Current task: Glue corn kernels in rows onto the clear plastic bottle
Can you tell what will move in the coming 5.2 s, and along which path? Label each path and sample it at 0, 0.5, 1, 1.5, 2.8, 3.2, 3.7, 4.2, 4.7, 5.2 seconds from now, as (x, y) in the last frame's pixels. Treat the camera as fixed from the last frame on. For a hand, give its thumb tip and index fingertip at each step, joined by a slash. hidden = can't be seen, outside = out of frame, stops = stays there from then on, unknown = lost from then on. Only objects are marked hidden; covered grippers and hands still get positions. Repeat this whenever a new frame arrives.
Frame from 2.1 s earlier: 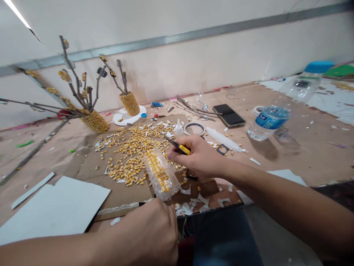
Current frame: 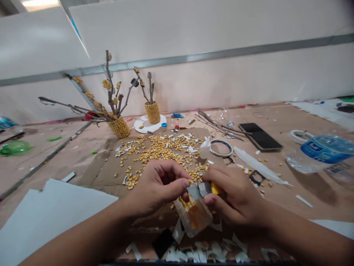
clear plastic bottle with rows of corn kernels: (193, 211) (193, 211) (193, 211) (193, 211) (189, 197) stops
yellow utility knife: (216, 189) (213, 189) (212, 193) (226, 195) (220, 194) (219, 195) (214, 192) (217, 172) (216, 191) (212, 194)
left hand: (197, 182)/(187, 185) (200, 189)/(186, 188) (193, 203)/(184, 200) (202, 194)/(191, 196) (174, 184)/(175, 174) (175, 185)/(175, 173) (176, 184)/(175, 175) (174, 184)/(172, 178) (173, 183)/(169, 178) (175, 183)/(175, 175)
right hand: (202, 197)/(206, 193) (197, 198)/(204, 192) (200, 198)/(208, 194) (202, 191)/(195, 185) (200, 213)/(205, 214) (201, 216)/(207, 216) (199, 211)/(205, 203) (197, 186)/(207, 186) (203, 216)/(211, 204) (203, 221)/(204, 206)

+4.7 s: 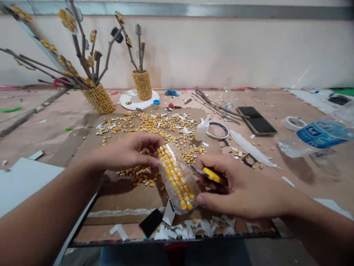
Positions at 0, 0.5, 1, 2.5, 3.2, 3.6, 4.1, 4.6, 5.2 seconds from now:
yellow utility knife: (211, 175) (206, 178) (224, 131) (207, 163) stops
small white glue bottle with yellow label: (202, 129) (202, 129) (202, 129) (223, 136) (234, 168) (232, 172) (232, 174) stops
left hand: (163, 166)/(159, 161) (165, 166)/(166, 158) (160, 165)/(164, 160) (156, 168)/(156, 164) (158, 168)/(158, 164) stops
right hand: (196, 201)/(206, 189) (195, 206)/(197, 191) (211, 135)/(216, 136) (228, 142)/(219, 139) (220, 167)/(223, 166) (218, 169)/(225, 168) (217, 174)/(226, 170) (215, 173)/(225, 169) (216, 173)/(227, 172)

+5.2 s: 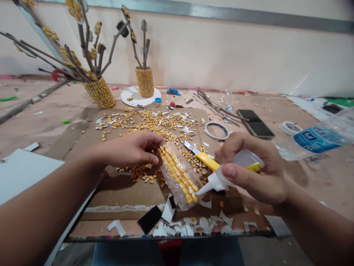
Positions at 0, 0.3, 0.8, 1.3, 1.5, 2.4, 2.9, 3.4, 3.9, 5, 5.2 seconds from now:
small white glue bottle with yellow label: (235, 171) (235, 171) (235, 172) (235, 172) (236, 172) (243, 156) (233, 165) (226, 148) (215, 121) (219, 118) (220, 123)
left hand: (161, 165)/(160, 161) (161, 165)/(159, 161) (161, 165)/(158, 162) (162, 166)/(158, 161) (162, 166)/(158, 161) (163, 166)/(159, 161) (162, 166)/(159, 162) (160, 164)/(160, 162) (155, 147)/(158, 146) (142, 132)/(146, 136) (142, 134)/(147, 138)
right hand: (220, 170)/(230, 169) (220, 172)/(231, 171) (218, 175)/(229, 173) (219, 175)/(231, 173) (220, 176)/(232, 173) (246, 150)/(233, 148) (220, 167)/(223, 164) (220, 144)/(218, 146) (211, 125)/(207, 129) (213, 126)/(218, 122) (215, 128)/(218, 127)

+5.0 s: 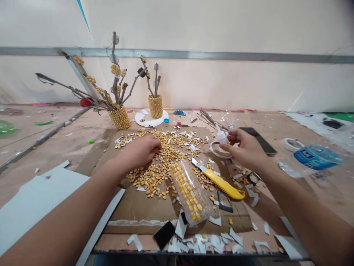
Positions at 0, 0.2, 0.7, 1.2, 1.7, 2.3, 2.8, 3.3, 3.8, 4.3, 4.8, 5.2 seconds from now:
yellow utility knife: (220, 182) (220, 182) (220, 182) (220, 182) (215, 162) (209, 170) (210, 178) (229, 152) (231, 177) (224, 197) (220, 197) (218, 195)
small white glue bottle with yellow label: (223, 137) (224, 141) (220, 147) stops
left hand: (157, 150)/(159, 153) (156, 151)/(160, 154) (157, 150)/(157, 156) (162, 152)/(158, 156) (169, 148)/(163, 149) (195, 153)/(186, 162) (200, 161)/(191, 174) (195, 165)/(188, 177) (213, 175)/(203, 185) (172, 184)/(184, 155) (176, 179)/(185, 160) (176, 179)/(185, 161)
right hand: (219, 144)/(223, 140) (221, 146)/(223, 144) (220, 144)/(223, 143) (215, 168)/(220, 168) (220, 167)/(224, 171) (204, 175)/(201, 168) (211, 186)/(204, 179) (216, 153)/(220, 157) (204, 181)/(206, 183) (209, 210)/(220, 214) (206, 210)/(208, 210) (206, 209)/(213, 208)

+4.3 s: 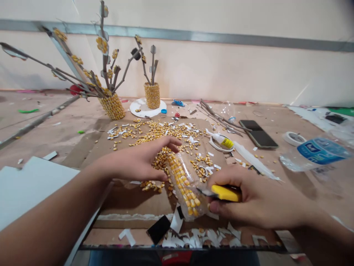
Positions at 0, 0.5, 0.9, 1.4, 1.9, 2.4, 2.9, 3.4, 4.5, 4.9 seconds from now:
clear plastic bottle with rows of corn kernels: (185, 185) (187, 183) (188, 182) (187, 183) (187, 183) (187, 184) (188, 183) (188, 183) (169, 146) (154, 116)
yellow utility knife: (223, 193) (217, 192) (216, 190) (215, 189) (216, 188) (215, 187) (215, 187) (217, 181) (212, 154) (220, 160)
left hand: (167, 178)/(181, 148) (172, 173)/(181, 153) (171, 173)/(181, 154) (171, 173)/(181, 153) (172, 175)/(181, 156) (170, 175)/(179, 159) (167, 176)/(176, 159) (168, 172)/(179, 155) (150, 139)/(147, 136) (138, 121)/(125, 109)
right hand: (207, 207)/(218, 211) (203, 207)/(205, 206) (203, 205)/(211, 204) (203, 206)/(206, 205) (206, 201)/(213, 204) (205, 203)/(205, 203) (205, 208)/(198, 199) (201, 195)/(205, 194) (202, 153)/(204, 153) (179, 199)/(181, 175)

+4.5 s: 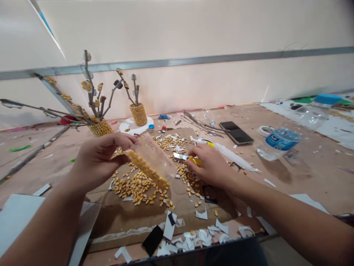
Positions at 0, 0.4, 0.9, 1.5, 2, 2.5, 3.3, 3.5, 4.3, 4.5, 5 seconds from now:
clear plastic bottle with rows of corn kernels: (150, 160) (136, 137) (128, 135) (131, 162) (153, 172) (160, 168) (151, 175) (155, 161) (167, 195) (167, 195) (161, 169)
small white glue bottle with yellow label: (205, 143) (205, 143) (205, 143) (205, 143) (201, 143) (202, 143) (194, 141) (196, 144) (210, 169) (210, 164) (212, 158)
left hand: (134, 157)/(129, 156) (123, 143)/(110, 136) (112, 142)/(97, 134) (111, 157)/(100, 146) (136, 170)/(144, 171) (153, 193)/(158, 159) (145, 175)/(156, 156) (136, 144)/(158, 146) (166, 181)/(177, 166) (165, 180)/(177, 166) (145, 152)/(165, 154)
right hand: (187, 160)/(189, 160) (168, 206)/(170, 184) (140, 187)/(144, 167) (155, 158)/(152, 149) (196, 150)/(199, 138) (199, 150)/(201, 141) (194, 142)/(196, 143) (194, 145)/(196, 144) (205, 169)/(206, 161) (206, 160)/(205, 157) (207, 153)/(207, 152)

